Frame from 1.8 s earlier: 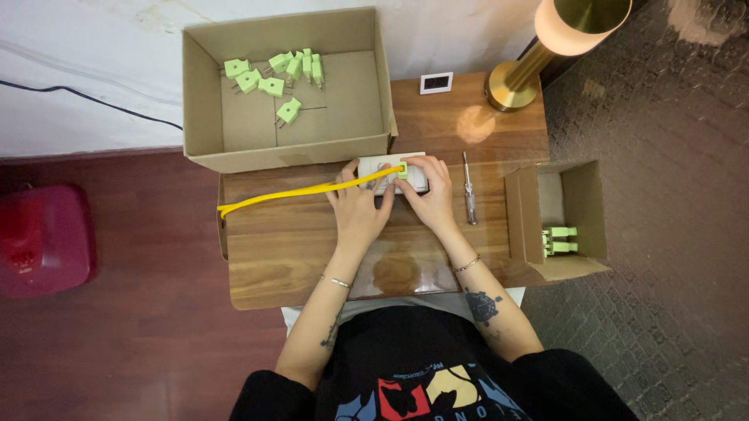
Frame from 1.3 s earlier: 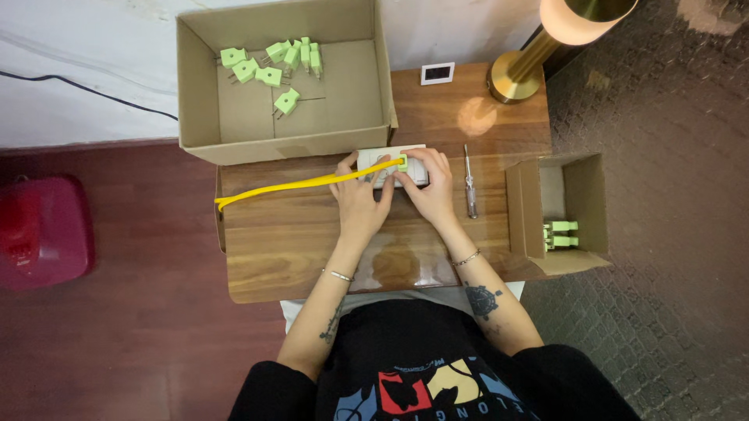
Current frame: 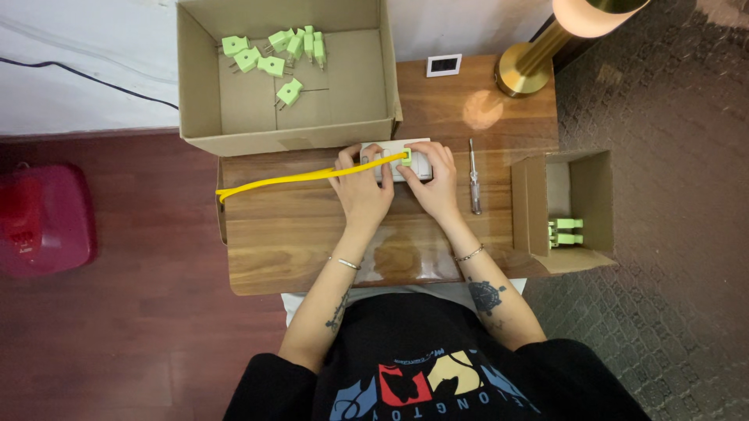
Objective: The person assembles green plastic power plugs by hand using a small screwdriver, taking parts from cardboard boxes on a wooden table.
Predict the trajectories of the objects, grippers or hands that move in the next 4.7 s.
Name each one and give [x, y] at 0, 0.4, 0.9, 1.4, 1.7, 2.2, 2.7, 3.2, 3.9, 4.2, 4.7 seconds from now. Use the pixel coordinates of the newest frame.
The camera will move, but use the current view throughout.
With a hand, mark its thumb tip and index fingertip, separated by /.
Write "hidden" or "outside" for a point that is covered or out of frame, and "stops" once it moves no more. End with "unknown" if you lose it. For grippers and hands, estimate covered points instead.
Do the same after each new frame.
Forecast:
left hand: [386, 167]/[379, 153] [386, 168]/[379, 151] [392, 167]/[385, 149] [390, 166]/[370, 147] [400, 180]/[371, 153] stops

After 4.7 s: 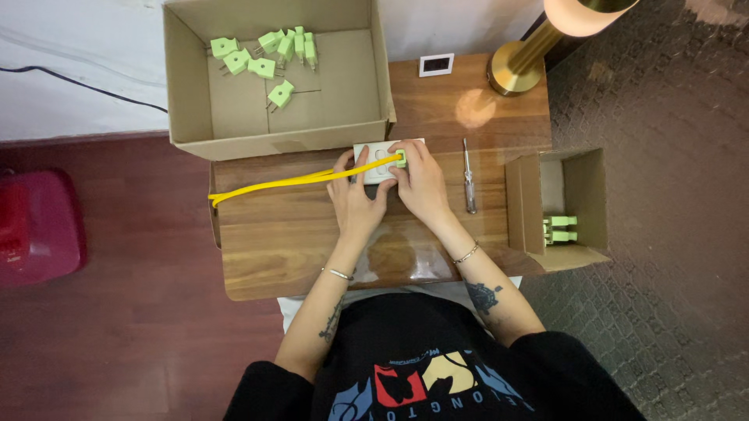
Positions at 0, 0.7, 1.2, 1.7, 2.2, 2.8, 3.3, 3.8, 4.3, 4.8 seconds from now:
green plug with yellow cord: [400, 158] [399, 160] [400, 156] [412, 170] [410, 212] stops
small clear-handled screwdriver: [468, 177] [468, 177] [468, 177] [468, 177] [468, 177] [468, 177] [468, 176] [473, 182] [435, 198] [433, 198]
left hand: [395, 179]/[366, 147] [396, 180]/[366, 147] [395, 180]/[367, 148] [394, 182]/[368, 155] [403, 230]/[402, 225] [407, 219]/[407, 203] stops
right hand: [391, 167]/[390, 152] [394, 170]/[393, 146] [395, 166]/[393, 150] [409, 182]/[410, 159] [410, 220]/[412, 202] [416, 217]/[413, 199] [462, 192]/[478, 187] [468, 189]/[482, 190] [424, 198]/[433, 192] [424, 197]/[433, 190]

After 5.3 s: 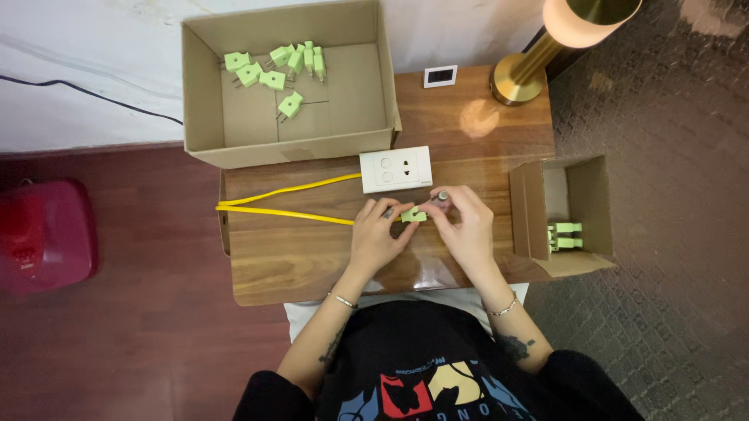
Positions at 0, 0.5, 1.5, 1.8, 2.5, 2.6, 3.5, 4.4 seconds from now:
small clear-handled screwdriver: [433, 202] [425, 214] [422, 204] [424, 211] [422, 212] [421, 209] [426, 210] [423, 215]
right hand: [421, 206]/[431, 196] [425, 217]/[418, 216] [425, 210]/[413, 192] [415, 217]/[418, 207] [416, 218]/[416, 207] [426, 209]/[409, 202] [410, 219]/[417, 200] [408, 223]/[417, 210]

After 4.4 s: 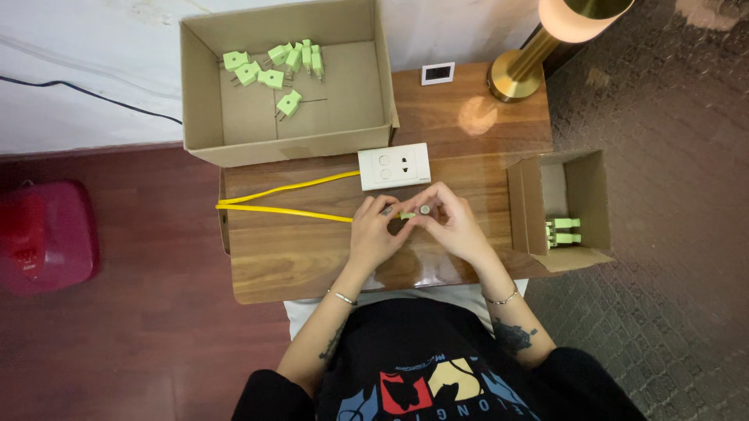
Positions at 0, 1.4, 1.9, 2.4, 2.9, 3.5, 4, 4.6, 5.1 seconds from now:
small clear-handled screwdriver: [421, 210] [421, 210] [422, 204] [418, 210] [424, 212] [419, 208] [428, 205] [478, 174] [465, 164]
right hand: [406, 219]/[415, 206] [408, 220]/[413, 207] [410, 217]/[411, 193] [415, 214]/[409, 207] [406, 222]/[415, 205] [414, 215]/[410, 195] [420, 210]/[422, 199] [471, 174]/[480, 171] [467, 186]/[467, 183]

